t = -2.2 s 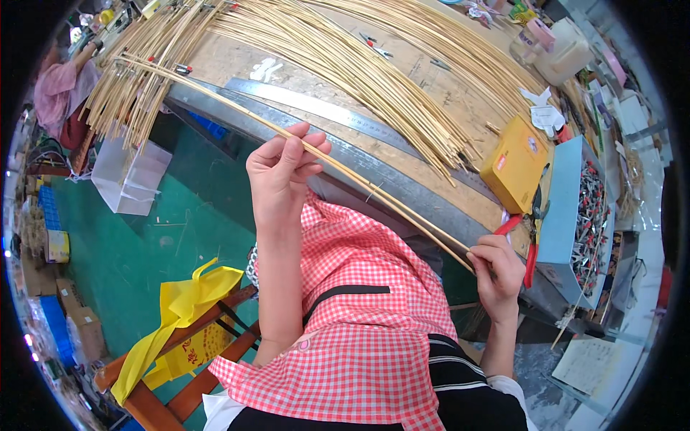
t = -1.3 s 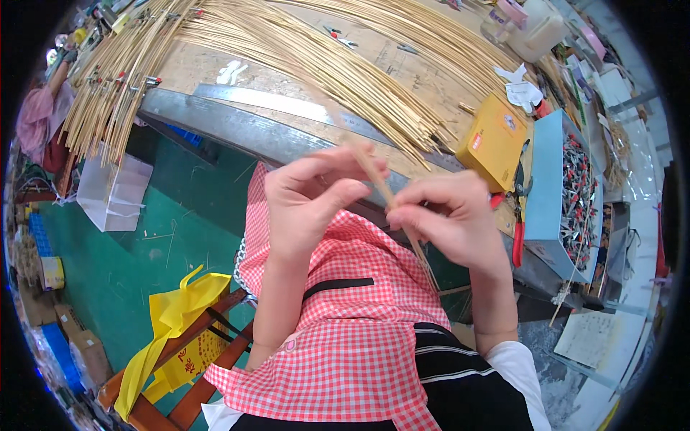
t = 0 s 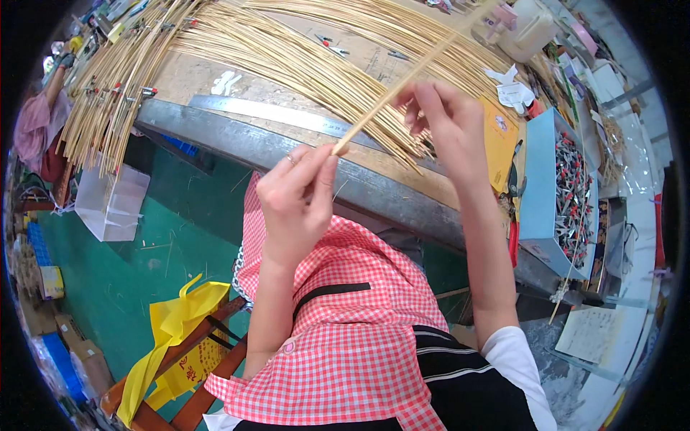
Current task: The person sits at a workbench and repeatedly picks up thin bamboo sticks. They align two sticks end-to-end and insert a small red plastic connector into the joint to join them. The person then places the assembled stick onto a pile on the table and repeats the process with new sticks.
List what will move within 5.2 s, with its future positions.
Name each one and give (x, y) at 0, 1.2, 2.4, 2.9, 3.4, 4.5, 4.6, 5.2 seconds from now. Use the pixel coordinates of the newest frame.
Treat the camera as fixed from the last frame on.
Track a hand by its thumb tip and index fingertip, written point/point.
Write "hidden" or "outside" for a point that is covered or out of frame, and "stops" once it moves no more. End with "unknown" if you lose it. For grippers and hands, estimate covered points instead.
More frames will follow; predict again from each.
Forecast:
pair of bamboo sticks: (372, 111) (372, 99) (439, 140) (440, 148) (452, 183) (444, 191) (442, 191) (377, 123)
metal spring clip with red tips: (398, 55) (381, 81) (403, 181) (402, 188) (326, 231) (268, 246) (267, 246) (248, 247)
left hand: (330, 160)/(338, 147) (337, 161)/(348, 158) (374, 184)/(384, 180) (375, 188)/(383, 184) (350, 187)/(354, 156) (383, 215)/(389, 210) (383, 218)/(389, 215) (324, 171)/(330, 171)
right hand: (412, 84)/(402, 97) (386, 82)/(385, 76) (410, 194)/(400, 176) (417, 189)/(406, 177) (394, 192)/(385, 184) (416, 195)/(412, 188) (410, 197)/(407, 190) (349, 44)/(347, 46)

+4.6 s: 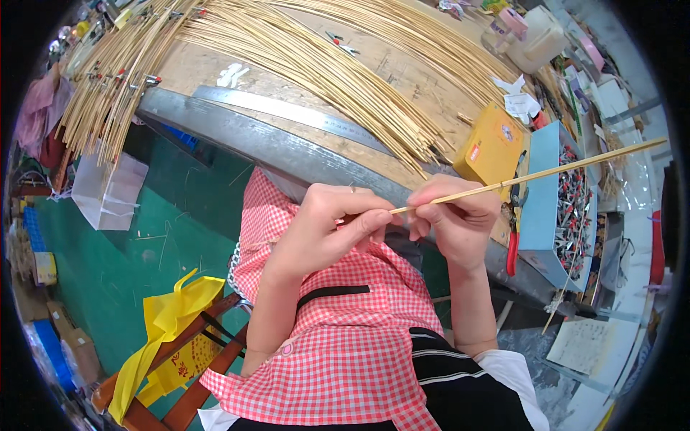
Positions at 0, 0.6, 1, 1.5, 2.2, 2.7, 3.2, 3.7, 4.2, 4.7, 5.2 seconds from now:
pair of bamboo sticks: (447, 198) (386, 126) (389, 155) (402, 167) (409, 194) (408, 213) (409, 205) (361, 160) (359, 178) (390, 200) (398, 208)
metal spring clip with red tips: (269, 247) (251, 247) (240, 247) (256, 243) (254, 240) hidden hidden hidden hidden hidden hidden
metal spring clip with red tips: (349, 50) (347, 47) (383, 59) (399, 192) (389, 216) hidden hidden hidden hidden hidden hidden
metal spring clip with red tips: (334, 39) (334, 39) (334, 39) (334, 39) (334, 39) (334, 39) (334, 39) (334, 39) (371, 106) (421, 224) (417, 215)
left hand: (387, 222)/(393, 219) (329, 173)/(336, 173) (346, 178)/(350, 177) (367, 187)/(365, 183) (364, 208)/(367, 201) (383, 222)/(383, 205) (379, 218)/(383, 204) (337, 181)/(341, 183) (347, 183)/(351, 183) (385, 207)/(384, 199) (390, 214)/(391, 205)
right hand: (416, 203)/(412, 195) (357, 43)/(355, 45) (393, 65)/(378, 57) (405, 200)/(394, 181) (429, 194)/(423, 175) (355, 229)/(353, 221) (450, 188)/(445, 182) (344, 54)/(347, 52) (362, 36)/(357, 33) (408, 227)/(406, 198) (418, 219)/(407, 203)

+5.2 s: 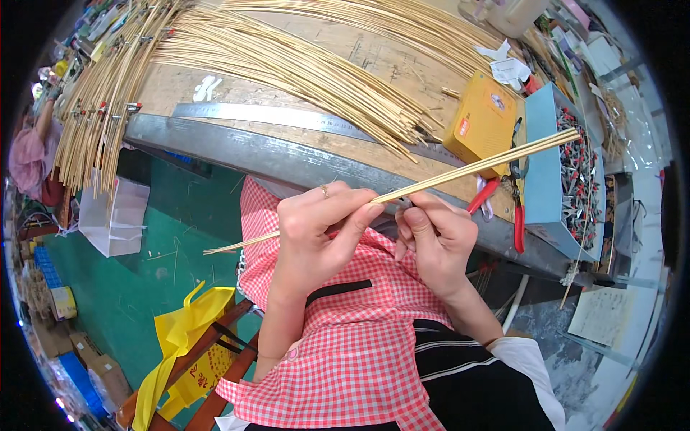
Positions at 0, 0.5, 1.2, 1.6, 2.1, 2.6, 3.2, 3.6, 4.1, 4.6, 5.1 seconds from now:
pair of bamboo sticks: (383, 198) (396, 219) (400, 164) (285, 74) (119, 71) hidden hidden hidden hidden hidden hidden
metal spring clip with red tips: hidden hidden (244, 197) (179, 171) hidden hidden hidden hidden hidden hidden hidden
metal spring clip with red tips: hidden hidden (507, 182) (408, 33) hidden hidden hidden hidden hidden hidden hidden
metal spring clip with red tips: (404, 203) (410, 239) (595, 197) hidden hidden hidden hidden hidden hidden hidden hidden
left hand: (375, 205)/(374, 196) (384, 220)/(391, 211) (204, 181)/(205, 164) (157, 182)/(154, 175) (76, 136)/(63, 128) (223, 147)/(226, 125) (368, 187)/(385, 175) (384, 197)/(398, 184) stops
right hand: (406, 207)/(393, 191) (430, 219)/(428, 197) (605, 182)/(597, 170) (581, 159)/(571, 138) (551, 147)/(544, 132) (578, 165)/(583, 149) (554, 179)/(578, 137) (545, 189)/(569, 139) (549, 189)/(564, 143) (550, 187)/(564, 148) (552, 182)/(565, 149)

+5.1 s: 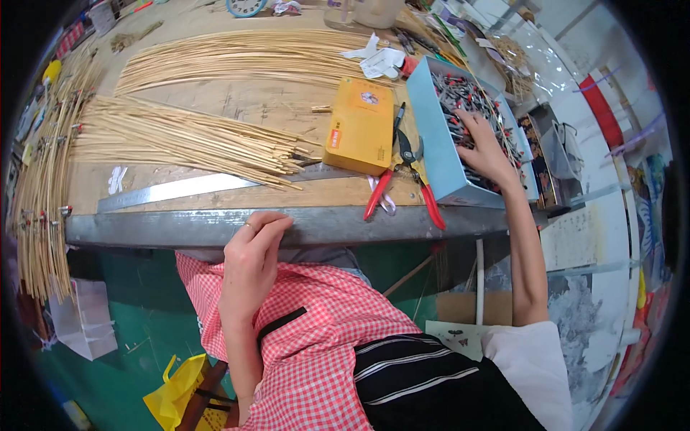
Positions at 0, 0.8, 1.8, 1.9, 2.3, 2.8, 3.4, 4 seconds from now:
handful of metal spring clips: hidden (470, 121) (264, 68) (257, 88) (250, 105) stops
left hand: (280, 232)/(287, 221) (280, 234)/(286, 223) (270, 236)/(274, 222) (271, 235)/(276, 221) (271, 243)/(278, 223) (264, 240)/(272, 220) (264, 240)/(271, 220) (229, 231)/(219, 203)
right hand: (455, 148)/(458, 111) (463, 128)/(476, 112) (252, 64)/(263, 65) (245, 88)/(261, 80) (288, 49)/(289, 47) (303, 59)/(303, 57) (305, 58)/(306, 56) (268, 81)/(271, 81)

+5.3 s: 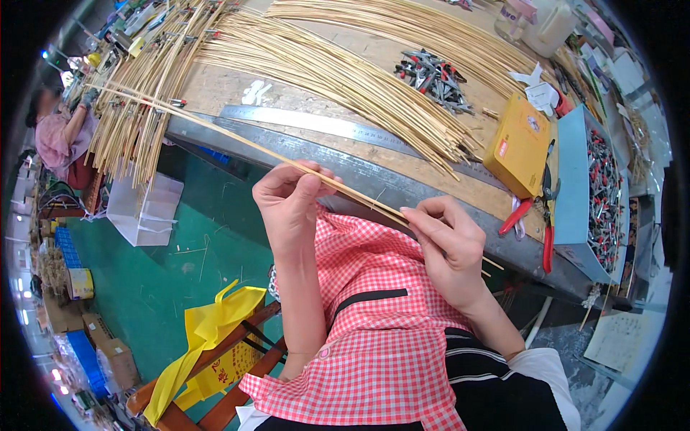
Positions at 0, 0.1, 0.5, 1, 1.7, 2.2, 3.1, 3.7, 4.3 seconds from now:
long bamboo stick: (307, 170) (307, 173) (301, 177) (298, 178) (293, 169) (302, 170) (327, 162) (341, 164) (455, 138)
thin bamboo strip: hidden hidden hidden hidden (354, 113) (336, 117) (323, 158) (341, 164) (455, 138)
left hand: (313, 176)/(312, 166) (307, 176)/(307, 168) (294, 174)/(295, 173) (298, 176)/(297, 173) (301, 173)/(301, 170) (310, 174)/(308, 168) (340, 171)/(340, 169) (354, 176)/(354, 171) (444, 173)/(446, 156)
right hand: (416, 232)/(408, 210) (417, 235)/(404, 209) (412, 217)/(401, 195) (422, 138)/(421, 135) (455, 191)/(463, 186) (435, 170)/(437, 166) (415, 218)/(416, 214) (407, 235)/(407, 228) (463, 103)/(452, 88)

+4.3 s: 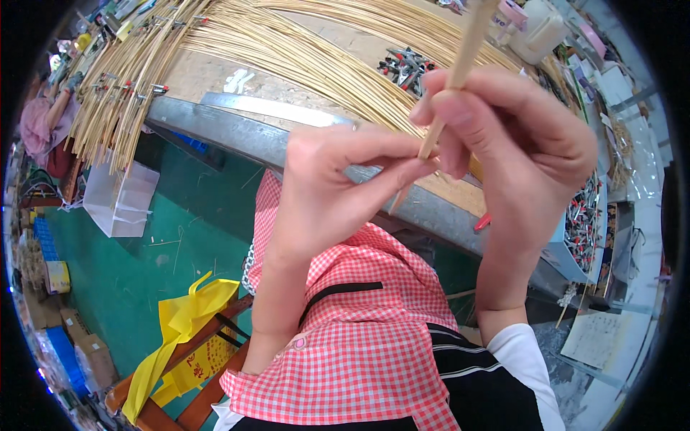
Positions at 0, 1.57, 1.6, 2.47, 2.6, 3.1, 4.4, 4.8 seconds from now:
long bamboo stick: (437, 129) (401, 111) (403, 113) (454, 142) (454, 144) (445, 135) (463, 152) (466, 170)
thin bamboo strip: (437, 129) (401, 111) (403, 113) (454, 142) (454, 144) (445, 135) (463, 152) (466, 170)
metal spring clip with red tips: hidden (447, 108) (447, 108) (441, 175) (441, 175) (442, 173) (439, 175) (405, 205)
left hand: (423, 164)/(426, 147) (359, 168)/(369, 163) (363, 169)/(372, 165) (393, 188)/(402, 186) (393, 188)/(403, 186) (388, 184)/(396, 184) (401, 194)/(406, 191) (364, 195)/(374, 185)
right hand: (447, 94)/(437, 79) (453, 112)/(453, 104) (455, 113)/(455, 106) (450, 179)/(432, 161) (453, 177)/(430, 164) (438, 181)/(432, 159) (450, 179)/(433, 158) (494, 162)/(478, 149)

